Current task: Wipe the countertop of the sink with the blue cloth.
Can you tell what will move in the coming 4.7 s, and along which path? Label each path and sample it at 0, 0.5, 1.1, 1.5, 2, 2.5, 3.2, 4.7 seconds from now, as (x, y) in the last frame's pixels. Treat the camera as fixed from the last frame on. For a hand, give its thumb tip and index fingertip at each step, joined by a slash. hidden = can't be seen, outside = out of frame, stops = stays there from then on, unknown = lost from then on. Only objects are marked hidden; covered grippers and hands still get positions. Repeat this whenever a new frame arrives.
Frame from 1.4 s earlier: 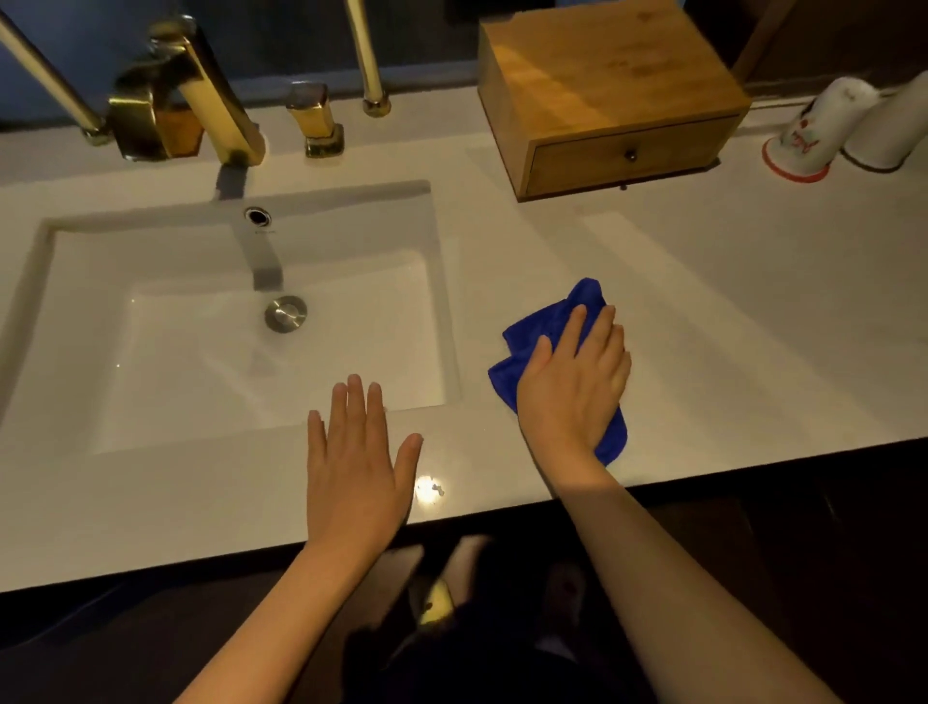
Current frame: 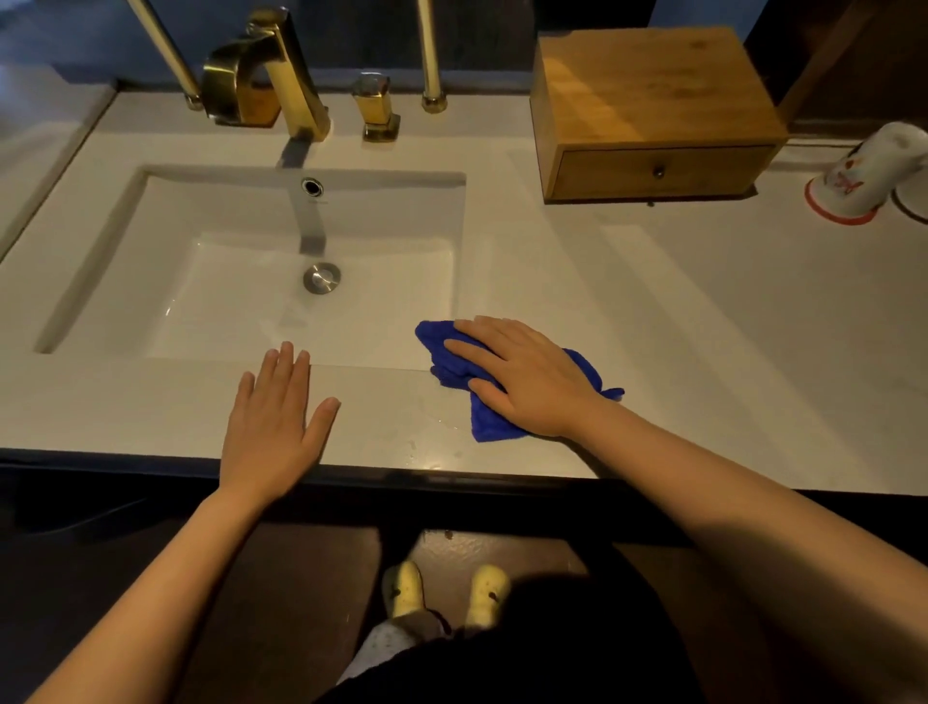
blue cloth: (500, 380) (419, 417) (359, 387) (373, 341) (429, 361) (374, 405) (264, 423) (250, 407)
left hand: (333, 397)/(298, 351) (329, 398)/(300, 354) (267, 391)/(255, 353) (269, 391)/(256, 346) (271, 394)/(257, 347) (188, 379)/(178, 336) (165, 390)/(147, 350) (222, 387)/(230, 352)
right hand: (471, 376)/(453, 338) (391, 392)/(423, 353) (318, 341)/(354, 362) (348, 290)/(368, 313) (411, 381)/(434, 338) (340, 390)/(376, 345) (228, 450)/(208, 411) (247, 420)/(246, 347)

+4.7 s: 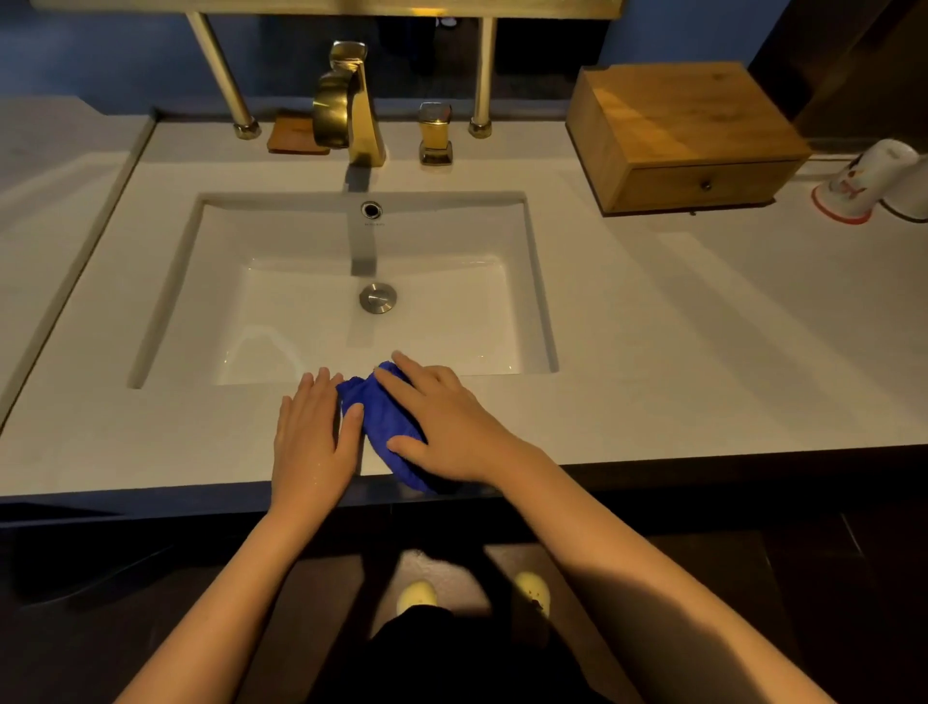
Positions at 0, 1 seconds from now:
blue cloth: (389, 421) (557, 408)
left hand: (355, 404)/(341, 372) (339, 415)/(329, 384)
right hand: (390, 434)/(376, 363) (582, 398)/(570, 366)

